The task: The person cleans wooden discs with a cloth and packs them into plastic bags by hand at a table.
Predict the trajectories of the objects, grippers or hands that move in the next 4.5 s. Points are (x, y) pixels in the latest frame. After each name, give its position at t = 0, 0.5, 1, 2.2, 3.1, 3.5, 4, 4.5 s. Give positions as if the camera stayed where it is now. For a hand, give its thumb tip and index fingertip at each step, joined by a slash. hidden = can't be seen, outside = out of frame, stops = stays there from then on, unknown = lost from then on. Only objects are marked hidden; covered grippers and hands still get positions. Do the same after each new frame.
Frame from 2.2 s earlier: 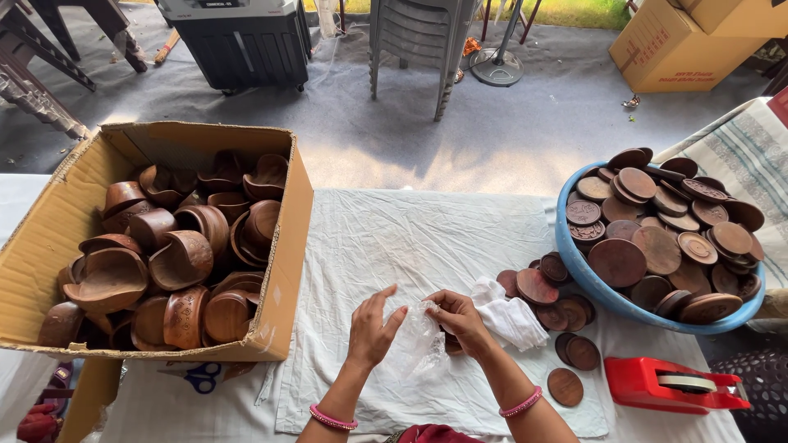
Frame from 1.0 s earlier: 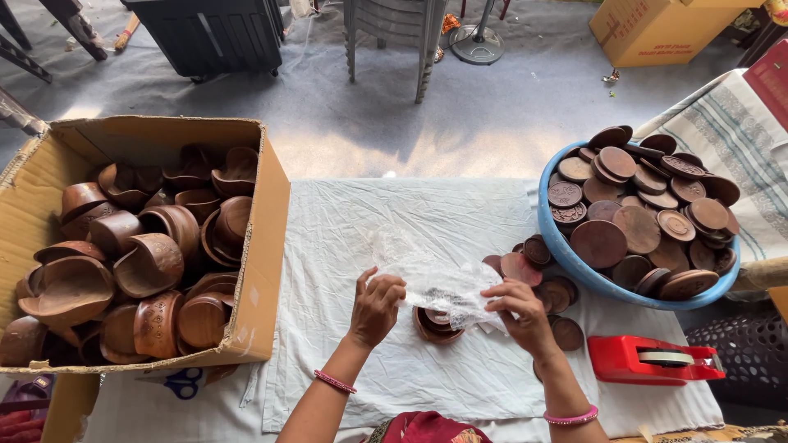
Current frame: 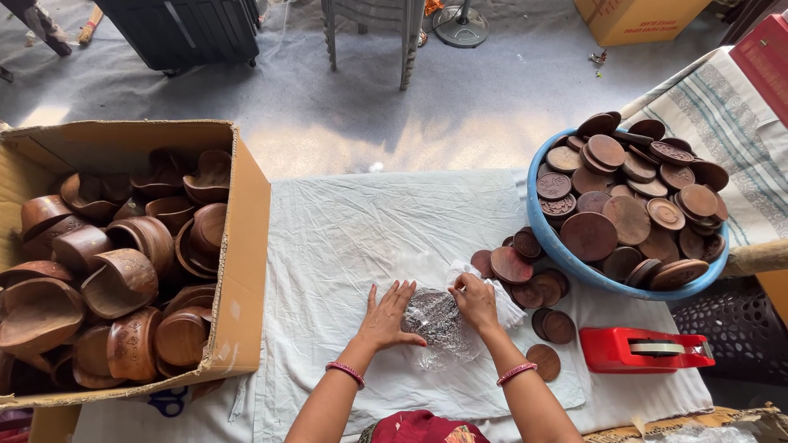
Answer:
clear plastic wrap: (436, 326) (432, 319) (422, 312) (390, 329) (386, 327) (386, 330) (395, 345) (370, 354)
round wooden holder with coasters: (431, 316) (432, 315) (423, 314) (395, 317) (393, 311) (396, 312) (385, 315) (385, 315)
white wiping cloth: (499, 303) (499, 303) (499, 303) (499, 303) (467, 322) (519, 322) (513, 327) (513, 327)
left hand: (427, 346)/(413, 281) (430, 309)/(419, 290) (423, 349)/(401, 280) (375, 298)/(360, 340) (385, 302)/(383, 281) (386, 305)/(389, 281) (347, 329)/(335, 307) (356, 303)/(348, 303)
right hand: (449, 289)/(457, 285) (434, 328)/(445, 296) (428, 354)/(442, 284) (394, 319)/(407, 300) (396, 316)/(403, 297) (419, 319)/(428, 288) (454, 310)/(453, 301) (391, 325)/(385, 297)

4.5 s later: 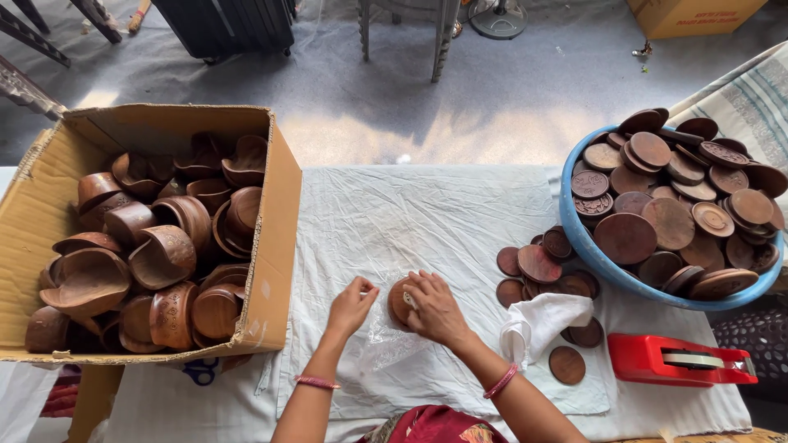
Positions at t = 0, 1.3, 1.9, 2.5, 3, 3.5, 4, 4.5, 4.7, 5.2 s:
clear plastic wrap: (389, 341) (396, 345) (408, 345) (406, 323) (426, 328) (413, 311) stops
left hand: (378, 290)/(369, 290) (404, 286)/(405, 284) (410, 316)/(406, 290) (404, 332)/(407, 304) (413, 289)/(410, 288) (416, 294)/(402, 303) (407, 291)/(401, 294) (410, 304)/(402, 298) (408, 294)/(402, 295) (418, 312)/(413, 287)
right hand: (412, 313)/(407, 285) (405, 330)/(405, 301) (407, 328)/(411, 285) (410, 336)/(423, 294) (386, 370)/(376, 358) (422, 290)/(430, 286) (405, 324)/(420, 285) (421, 298)/(432, 281) (415, 312)/(416, 302) (413, 309)/(417, 296)

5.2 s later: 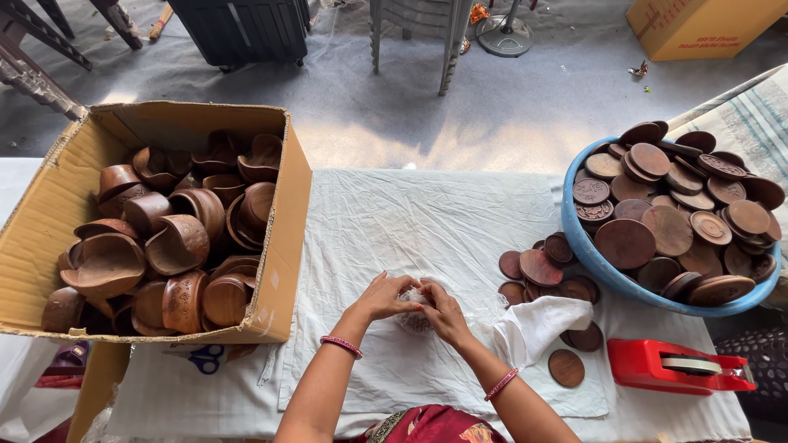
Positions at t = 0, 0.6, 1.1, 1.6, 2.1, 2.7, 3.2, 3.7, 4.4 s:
clear plastic wrap: (414, 310) (423, 312) (418, 304) (406, 306) (415, 301) (408, 294) (409, 292) (419, 295) (429, 294)
round wooden holder with coasters: (415, 310) (421, 303) (417, 305) (409, 307) (414, 302) (407, 301) (409, 303) (416, 300) (426, 299)
left hand: (423, 308)/(419, 285) (419, 302)/(420, 269) (417, 305)/(423, 270) (412, 299)/(389, 259) (405, 296)/(416, 292) (406, 307)/(404, 278) (421, 326)/(415, 313) (413, 317)/(403, 263) (427, 310)/(417, 271)
right hand: (418, 306)/(422, 294) (475, 297)/(482, 294) (421, 279)/(423, 270) (401, 284)/(396, 282) (416, 319)/(421, 283) (414, 311)/(411, 290) (418, 303)/(412, 297) (428, 316)/(427, 283) (442, 285)/(444, 268)

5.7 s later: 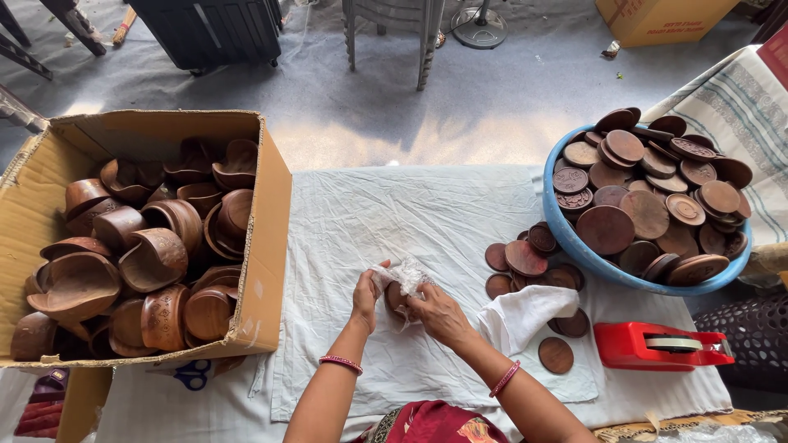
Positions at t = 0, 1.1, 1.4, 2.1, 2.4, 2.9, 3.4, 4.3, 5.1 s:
clear plastic wrap: (403, 282) (413, 285) (407, 285) (418, 283) (418, 286) (412, 291) (415, 294) (400, 299) (401, 296)
left hand: (372, 272)/(390, 262) (412, 303)/(388, 264) (410, 299)/(391, 272) (410, 293)/(416, 277) (414, 300)/(416, 281) (413, 298)/(398, 270) (413, 300)/(405, 280) (411, 309)/(393, 274) (407, 312)/(397, 279)
right hand: (415, 311)/(408, 299) (431, 276)/(429, 272) (415, 303)/(408, 292) (396, 330)/(401, 298) (416, 326)/(413, 308) (427, 290)/(427, 289) (422, 295)/(423, 287) (408, 303)/(394, 267) (410, 300)/(403, 299)

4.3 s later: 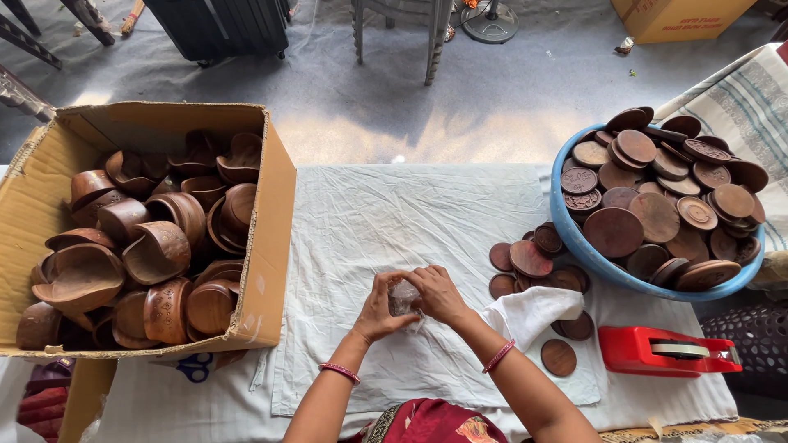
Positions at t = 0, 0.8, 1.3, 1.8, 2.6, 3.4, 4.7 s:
red tape dispenser: (666, 353) (666, 353) (666, 353) (666, 353) (664, 345) (656, 347) (658, 339)
left hand: (415, 309)/(398, 273) (412, 311)/(402, 278) (396, 311)/(405, 282) (407, 322)/(408, 298) stops
right hand: (412, 303)/(399, 267) (414, 300)/(407, 298) (412, 334)/(407, 312) (478, 312)/(479, 307) (676, 372)/(686, 321) (667, 318)/(718, 334) (663, 367)/(665, 370)

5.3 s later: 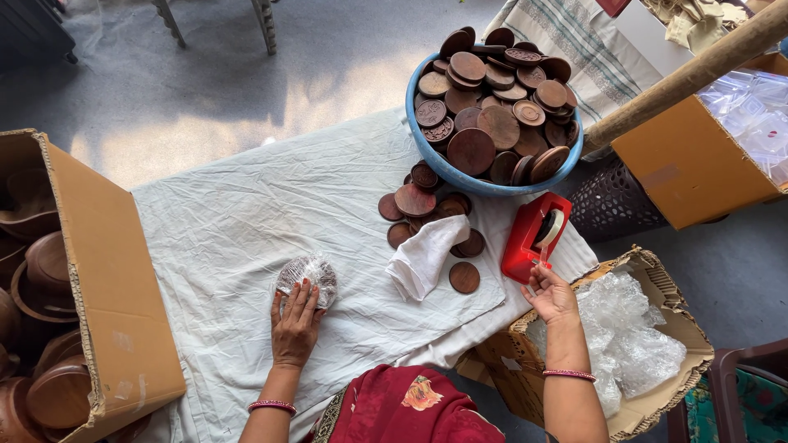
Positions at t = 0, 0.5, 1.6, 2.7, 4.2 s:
strip of clear tape: (542, 256) (535, 267) (350, 299) (324, 296) hidden
left hand: (323, 309)/(316, 286) (322, 310)/(316, 287) (320, 319)/(312, 299) (318, 321)/(319, 294) (337, 319)/(313, 277)
right hand: (540, 266)/(538, 266) (532, 269)/(534, 269) (366, 293)/(365, 295) (328, 299)/(342, 288) (360, 312)/(364, 299)

